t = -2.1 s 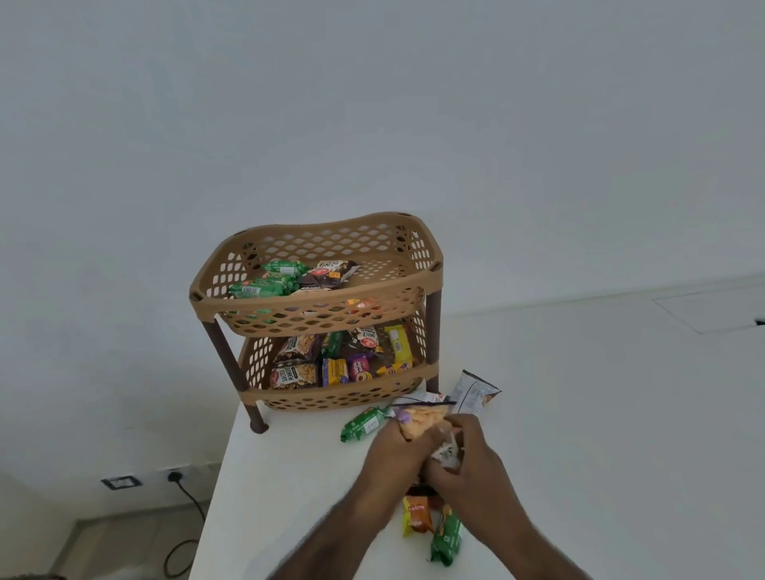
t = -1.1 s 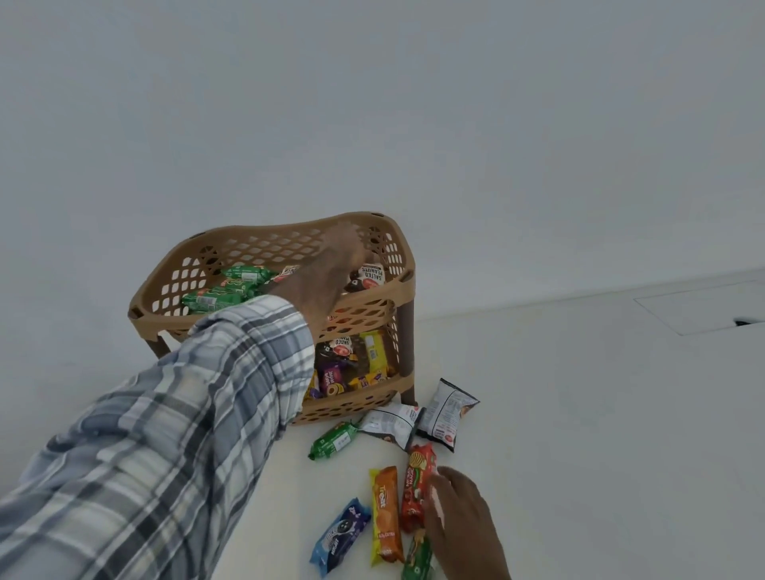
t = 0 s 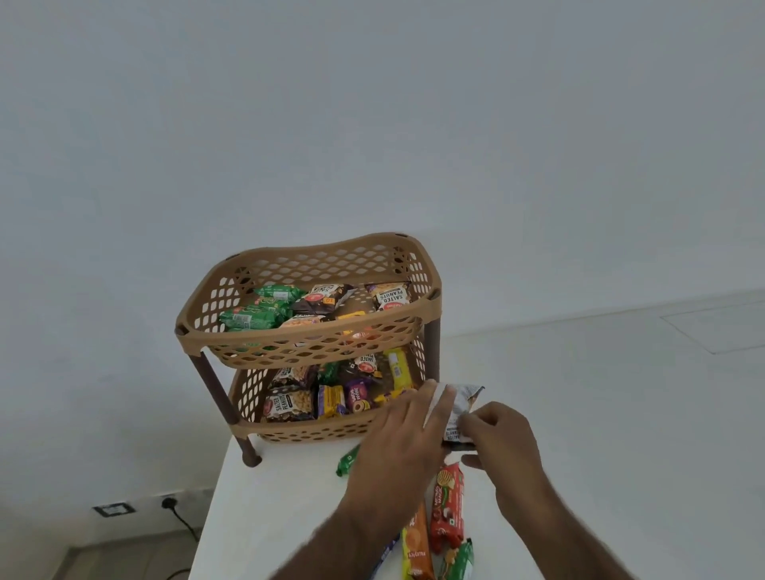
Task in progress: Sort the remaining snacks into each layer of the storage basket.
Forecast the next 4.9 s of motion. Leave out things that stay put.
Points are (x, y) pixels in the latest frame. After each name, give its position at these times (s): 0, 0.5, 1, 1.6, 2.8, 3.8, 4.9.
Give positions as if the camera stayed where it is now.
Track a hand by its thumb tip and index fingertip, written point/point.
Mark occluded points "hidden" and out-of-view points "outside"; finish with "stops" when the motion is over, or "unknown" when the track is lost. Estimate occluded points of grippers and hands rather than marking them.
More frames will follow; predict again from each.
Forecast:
salted peanuts packet: (460, 413) (413, 283) (367, 260) (371, 271) stops
orange and yellow biscuit pack: (416, 544) (416, 544) (416, 544) (416, 544) (416, 534) (345, 270) (338, 296)
left hand: (451, 462)/(453, 392) (391, 289)/(388, 270) (361, 249)/(356, 259) (341, 277)/(319, 279) (416, 499)/(395, 462) (325, 495)/(326, 499) (360, 546)/(354, 501)
right hand: (463, 417)/(461, 427) (462, 378)/(450, 389) (441, 462)/(445, 475) (445, 474)/(447, 485) (422, 514)/(420, 524) (342, 271)/(360, 276) (426, 389)/(420, 382)

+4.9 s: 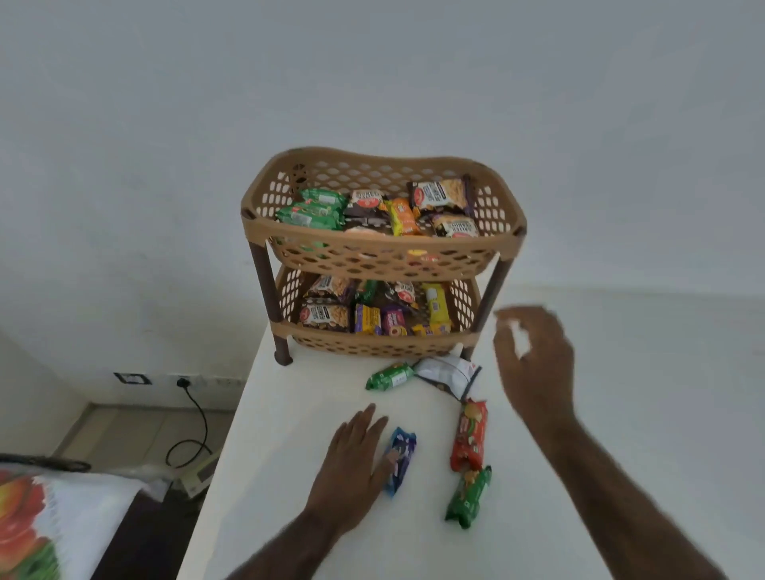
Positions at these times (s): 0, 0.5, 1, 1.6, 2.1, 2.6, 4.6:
salted peanuts packet: (448, 374) (448, 374) (448, 374) (437, 372) (415, 416) stops
green biscuit pack: (469, 496) (440, 503) (415, 501) (415, 501) (408, 501) (412, 508) (416, 305)
blue Oreo pack: (399, 458) (395, 448) (385, 449) (390, 449) (384, 464) stops
red biscuit pack: (470, 434) (470, 434) (463, 451) (457, 451) stops
left hand: (392, 451)/(386, 412) (388, 477)/(383, 427) (394, 503)/(378, 447) (403, 509)/(393, 448) (392, 535)/(394, 477) (406, 533)/(408, 493) (345, 433)/(331, 400)
right hand: (502, 323)/(496, 315) (438, 491)/(456, 455) (471, 420)/(470, 404) (455, 393)/(449, 359) (434, 426)/(438, 390) (429, 540)/(422, 487) (429, 325)/(426, 325)

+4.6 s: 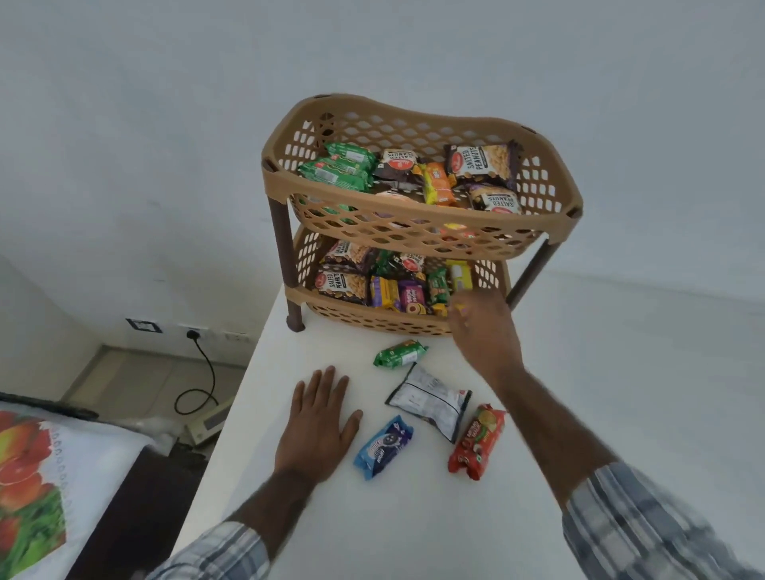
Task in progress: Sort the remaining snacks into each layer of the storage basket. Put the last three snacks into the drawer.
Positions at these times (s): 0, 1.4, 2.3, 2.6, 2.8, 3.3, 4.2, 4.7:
salted peanuts packet: (429, 401) (429, 401) (429, 401) (429, 401) (429, 401) (429, 401) (421, 417) (401, 448)
blue Oreo pack: (384, 447) (420, 464) (465, 171) (433, 157) (408, 173) (408, 188) stops
green biscuit pack: (400, 354) (400, 354) (400, 354) (400, 354) (400, 354) (400, 354) (400, 371) (358, 418)
red biscuit pack: (477, 441) (477, 441) (477, 441) (477, 441) (477, 441) (477, 441) (429, 479) (419, 511)
left hand: (356, 409)/(343, 374) (434, 469)/(431, 407) (360, 414)/(349, 381) (368, 422)/(353, 421) (363, 435)/(349, 428) (363, 432)/(352, 422) (417, 413)/(410, 377) (387, 474)/(379, 427)
right hand: (456, 308)/(451, 308) (428, 529)/(423, 474) (464, 193)/(487, 173) (431, 163)/(454, 147) (406, 183)/(421, 165) (435, 165)/(414, 164) (418, 442)/(430, 400) (412, 479)/(417, 427)

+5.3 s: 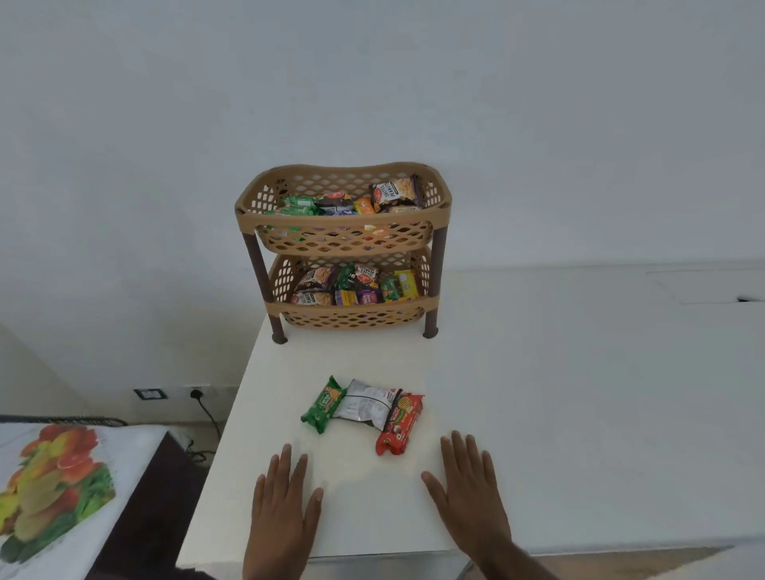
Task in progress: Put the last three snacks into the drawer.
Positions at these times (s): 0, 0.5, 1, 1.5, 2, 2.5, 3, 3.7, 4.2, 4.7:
white drawer: hidden outside outside outside outside outside (348, 574) outside outside outside
left hand: (318, 488)/(305, 454) outside/(250, 536) outside (230, 541)/(243, 549) (211, 556)/(227, 549) outside outside outside outside outside
right hand: (430, 474)/(451, 434) outside/(415, 541) outside (430, 539)/(413, 552) (424, 551)/(415, 552) (427, 575)/(419, 575) outside outside outside outside

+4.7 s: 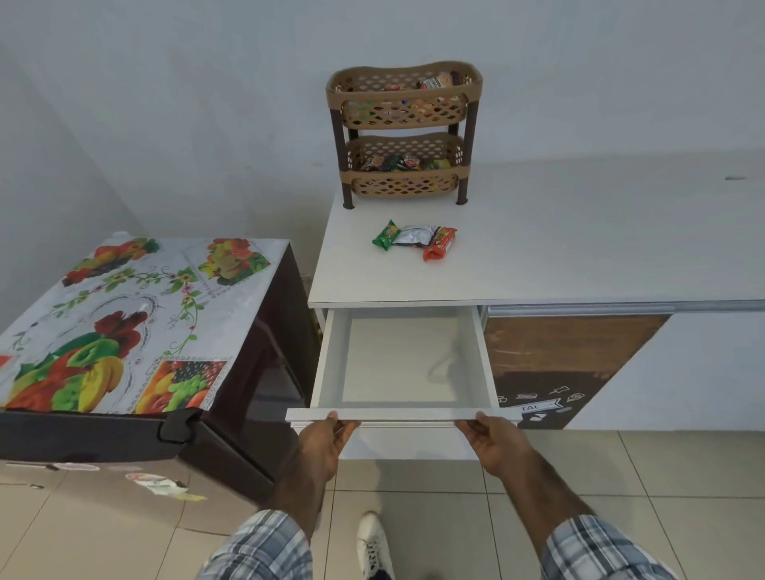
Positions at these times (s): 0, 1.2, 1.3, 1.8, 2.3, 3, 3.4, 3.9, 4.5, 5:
green biscuit pack: (386, 234) (386, 234) (386, 234) (386, 231) (373, 296) (384, 371) (382, 380) stops
red biscuit pack: (440, 243) (440, 243) (440, 243) (440, 243) (440, 243) (437, 241) (442, 243) (439, 269) (397, 310) (396, 366)
left hand: (338, 417)/(347, 422) (370, 257)/(356, 245) (377, 246)/(362, 235) (389, 243)/(378, 237) (380, 306)/(377, 292) (371, 382)/(371, 366) (383, 383)/(373, 372) (405, 265)/(405, 268) (403, 319)/(395, 308) (382, 371)/(390, 356)
right hand: (473, 418)/(469, 415) (429, 287)/(443, 266) (425, 284)/(434, 269) (412, 281)/(411, 278) (395, 304)/(383, 289) (420, 250)/(432, 238) (428, 251)/(445, 247) (435, 271)/(442, 269) (410, 291)/(413, 285) (430, 298)/(427, 292)

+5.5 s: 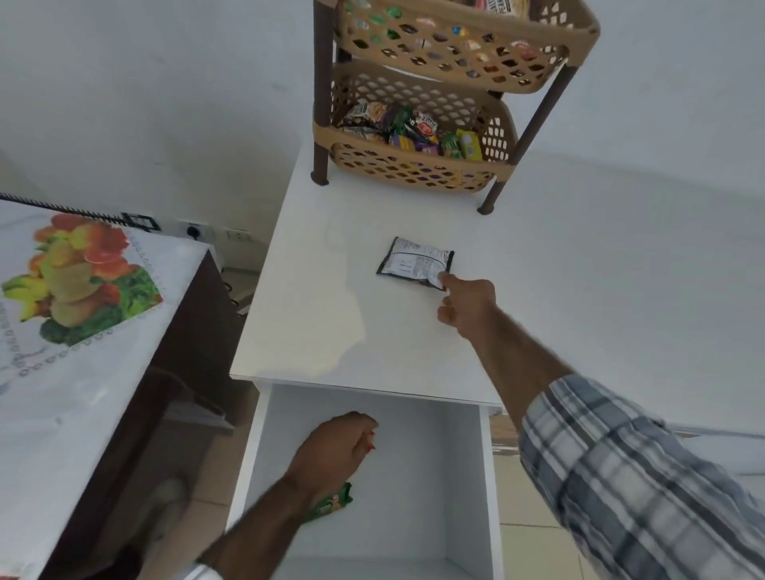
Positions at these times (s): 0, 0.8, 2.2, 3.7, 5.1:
salted peanuts packet: (416, 263) (410, 390) (409, 487) (414, 550) hidden
white drawer: (377, 484) (377, 484) (377, 484) (372, 521) (378, 423)
left hand: (365, 434)/(375, 426) (426, 416)/(395, 350) (333, 545)/(317, 503) outside/(283, 519) (351, 439)/(328, 354)
right hand: (435, 275)/(445, 292) (413, 381)/(413, 389) (432, 502)/(429, 497) outside/(469, 546) (420, 445)/(443, 375)

